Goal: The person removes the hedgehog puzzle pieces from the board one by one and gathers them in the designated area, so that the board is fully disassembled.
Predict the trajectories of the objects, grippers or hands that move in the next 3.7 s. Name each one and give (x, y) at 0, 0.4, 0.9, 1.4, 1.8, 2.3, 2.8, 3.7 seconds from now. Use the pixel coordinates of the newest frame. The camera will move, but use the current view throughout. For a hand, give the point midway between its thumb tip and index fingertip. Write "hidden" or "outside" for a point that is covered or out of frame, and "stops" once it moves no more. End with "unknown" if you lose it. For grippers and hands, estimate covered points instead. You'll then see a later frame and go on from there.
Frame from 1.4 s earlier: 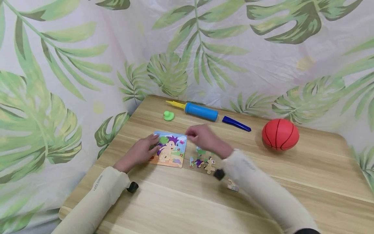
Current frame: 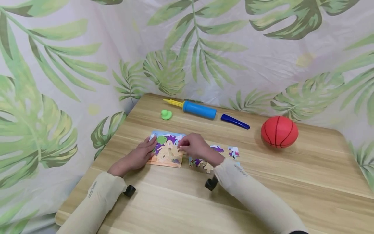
tan hedgehog body puzzle piece: (173, 153) (203, 175) (206, 181) stops
orange and purple corner puzzle piece: (153, 159) (153, 159) (153, 159) (153, 159) (153, 159) (149, 158) (150, 156) (191, 177)
right hand: (172, 149) (198, 170) (202, 176) (186, 154) (150, 151) (146, 156) (149, 155) (186, 169)

